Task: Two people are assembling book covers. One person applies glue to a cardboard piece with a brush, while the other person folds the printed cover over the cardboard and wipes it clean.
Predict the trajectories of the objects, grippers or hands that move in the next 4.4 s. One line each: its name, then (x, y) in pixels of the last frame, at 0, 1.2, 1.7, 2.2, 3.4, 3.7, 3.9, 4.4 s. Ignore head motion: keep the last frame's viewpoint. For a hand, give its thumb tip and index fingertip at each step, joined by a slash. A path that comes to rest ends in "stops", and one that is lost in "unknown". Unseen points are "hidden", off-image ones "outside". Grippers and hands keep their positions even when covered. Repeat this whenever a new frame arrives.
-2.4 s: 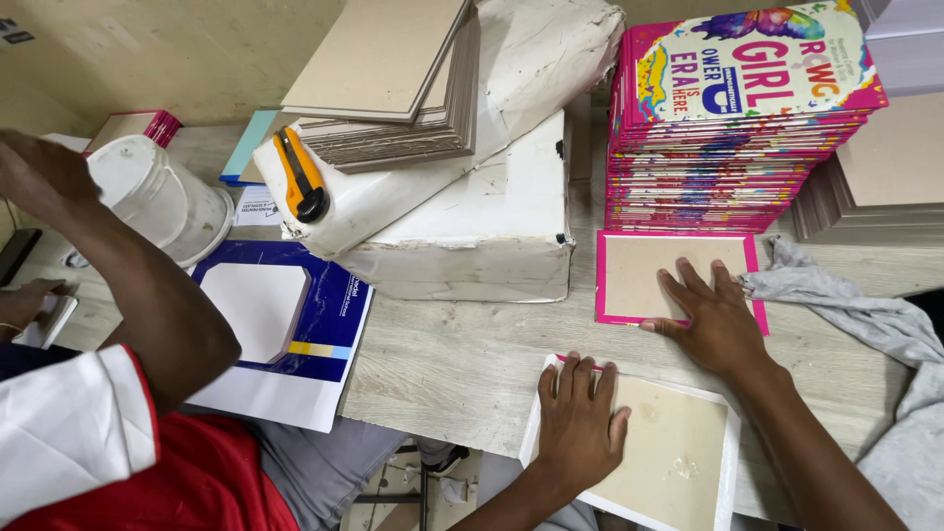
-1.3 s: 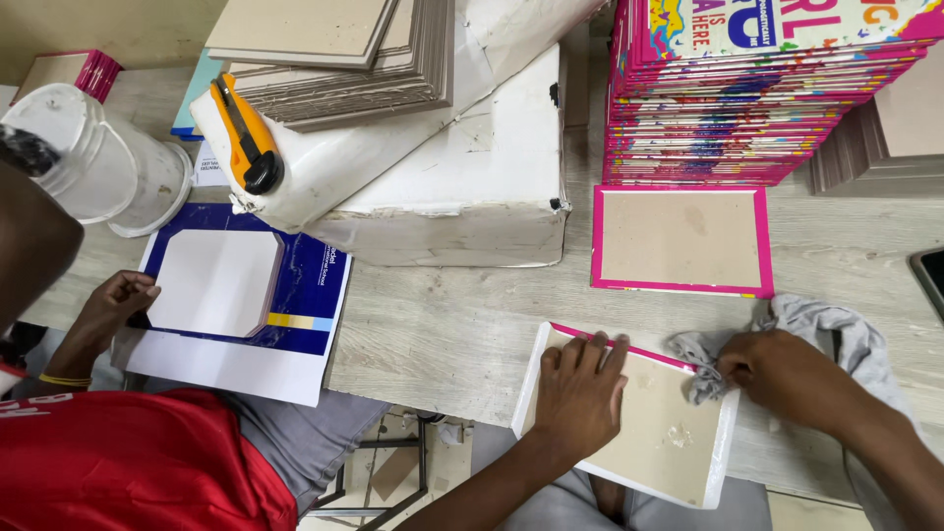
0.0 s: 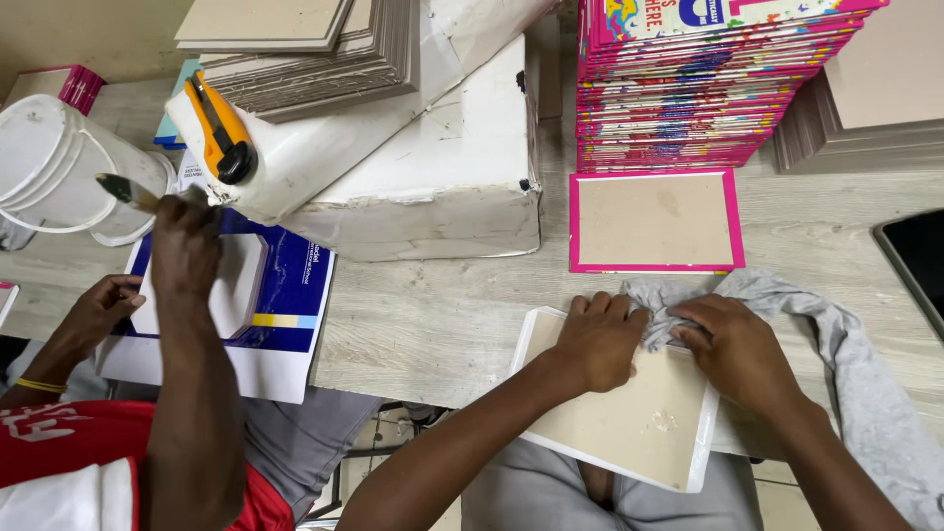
grey cloth rag: (819, 332) (849, 332) (849, 332) (828, 313) (868, 266) (676, 327) (695, 303) (603, 276)
left hand: (630, 371)/(634, 331) (623, 361)/(641, 337) (668, 402)/(659, 353) (667, 403)/(655, 365) (634, 405)/(589, 338) (633, 399)/(583, 344) (627, 393)/(581, 346) (624, 389)/(581, 349)
right hand: (675, 338)/(672, 318) (671, 388)/(673, 360) (697, 365)/(677, 337) (710, 367)/(706, 382) (851, 256)/(850, 252) (603, 345)/(596, 353) (650, 351)/(644, 363) (609, 344)/(607, 350)

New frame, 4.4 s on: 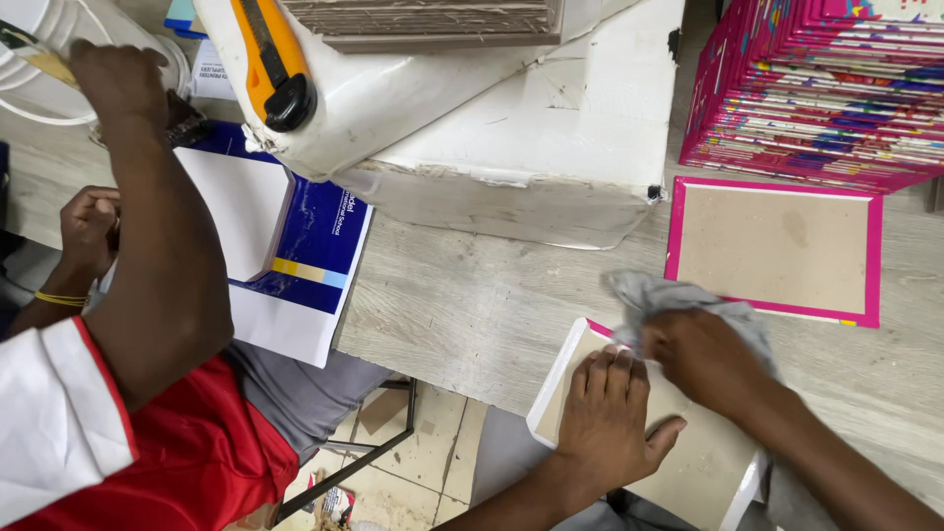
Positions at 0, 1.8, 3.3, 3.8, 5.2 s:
grey cloth rag: (708, 317) outside outside outside (889, 336)
left hand: (683, 429)/(639, 372) (596, 467)/(592, 459) (661, 392)/(694, 346) (682, 417)/(721, 404) (679, 409)/(687, 381)
right hand: (666, 367)/(665, 374) outside (704, 420)/(751, 394) (715, 385)/(709, 382) (775, 444)/(769, 452)

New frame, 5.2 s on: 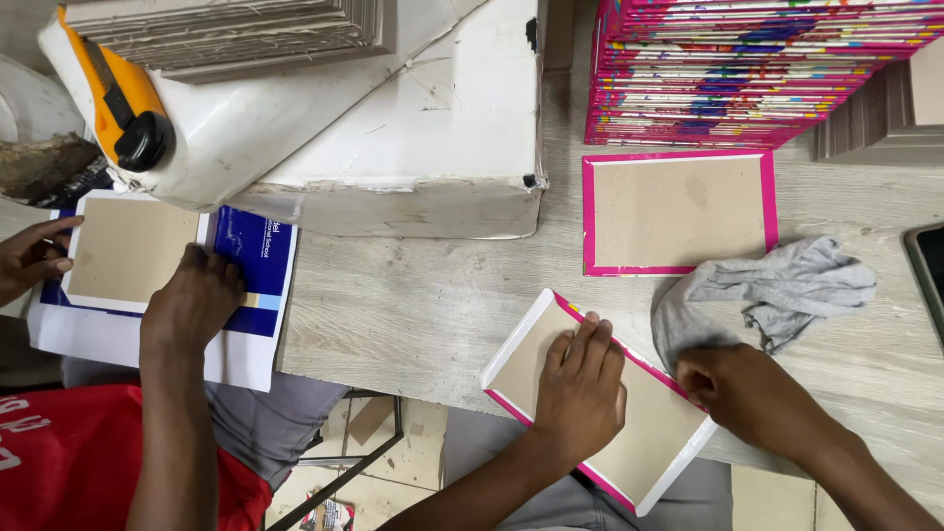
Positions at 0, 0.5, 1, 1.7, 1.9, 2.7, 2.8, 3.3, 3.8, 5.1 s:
cardboard cover with white and pink flaps: (599, 401) (589, 399) (589, 398) (595, 403) (597, 400) (595, 402) (601, 400) (607, 400) (617, 408) (671, 518)
grey cloth rag: (767, 292) (752, 298) (751, 310) (648, 276) (639, 266) (676, 291) (733, 308) (870, 350) stops
left hand: (612, 384)/(616, 356) (608, 379)/(610, 336) (604, 377)/(607, 333) (615, 396)/(579, 349) (614, 398)/(577, 342) (615, 392)/(576, 353) (619, 390)/(581, 352) (538, 424)/(537, 459) (597, 453)/(598, 481) (590, 438)/(584, 455)
right hand: (706, 404)/(701, 412) (675, 408)/(680, 413) (693, 400)/(678, 389) (571, 313)/(565, 324) (590, 322)/(588, 338) (653, 371)/(648, 379) (715, 404)/(705, 410) (917, 385)/outside (611, 325)/(602, 353) (601, 447)/(598, 454)

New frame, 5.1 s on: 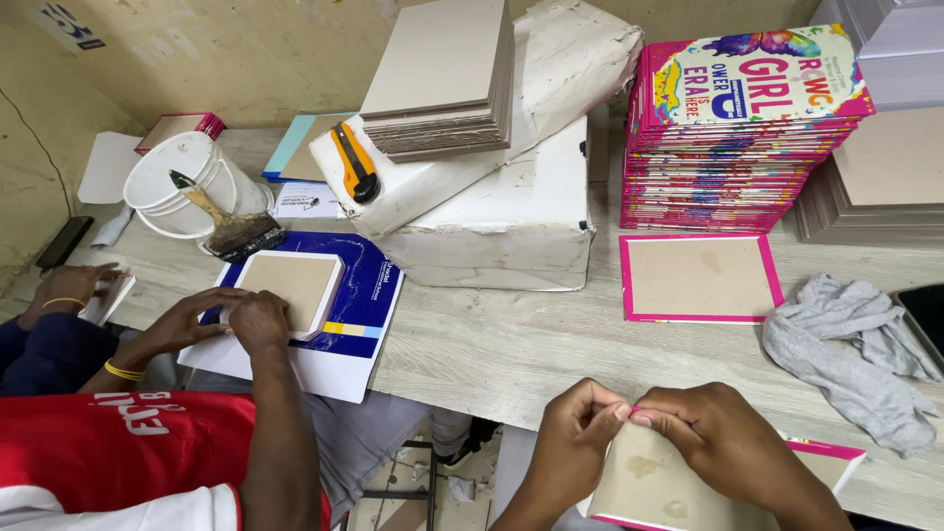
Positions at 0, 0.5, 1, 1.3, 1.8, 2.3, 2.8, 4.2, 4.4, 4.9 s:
cardboard cover with white and pink flaps: (701, 484) (685, 478) (643, 404) (646, 423) (622, 452) (608, 475) (609, 429) (650, 438) (643, 438) (627, 439)
grey cloth rag: (844, 354) (844, 354) (844, 354) (844, 354) (844, 354) (844, 354) (844, 354) (844, 354) (844, 354) (813, 328)
left hand: (628, 412)/(624, 429) (600, 386)/(640, 396) (572, 382)/(583, 409) (633, 406)/(627, 427) (639, 422)/(638, 428) (623, 400)/(619, 426) (561, 366)/(537, 380) (650, 378)/(657, 354) (652, 390)/(672, 354) (646, 401)/(675, 381)
right hand: (638, 424)/(637, 442) (647, 406)/(657, 436) (734, 350)/(714, 378) (650, 421)/(634, 375) (656, 419)/(654, 426) (642, 431)/(628, 406) (740, 375)/(704, 378) (681, 395)/(708, 368) (678, 402)/(709, 373) (762, 395)/(752, 381)

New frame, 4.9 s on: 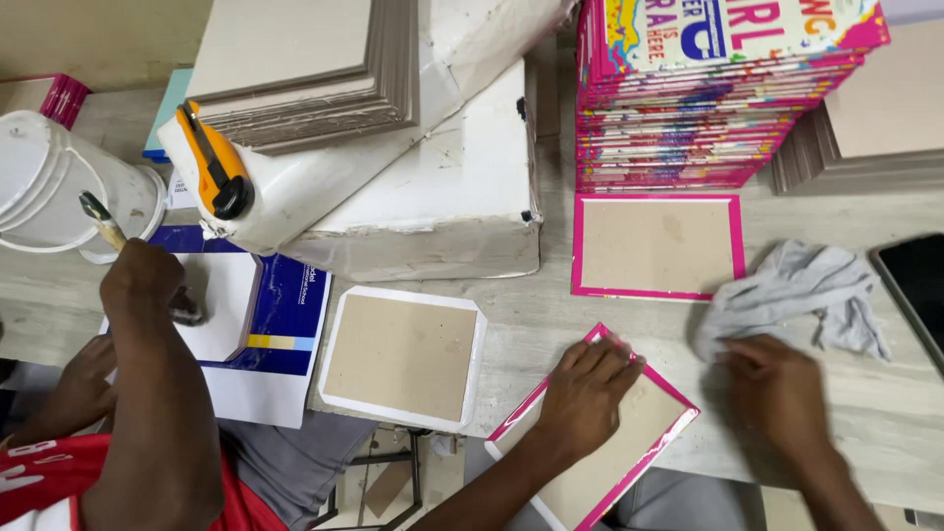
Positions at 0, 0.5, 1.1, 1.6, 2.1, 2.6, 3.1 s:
cardboard cover with white and pink flaps: (593, 435) (589, 429) (589, 420) (595, 413) (653, 435) (722, 483) (713, 471)
grey cloth rag: (789, 298) (690, 313) (686, 323) (798, 307) stops
left hand: (611, 389)/(641, 367) (604, 401)/(611, 394) (582, 387)/(608, 376) (508, 439)/(506, 442) (568, 444)/(569, 442) (601, 433)/(610, 445) (610, 413)/(613, 421)
right hand: (731, 364)/(721, 349) (674, 379)/(665, 384) (780, 433)/(774, 415) unknown

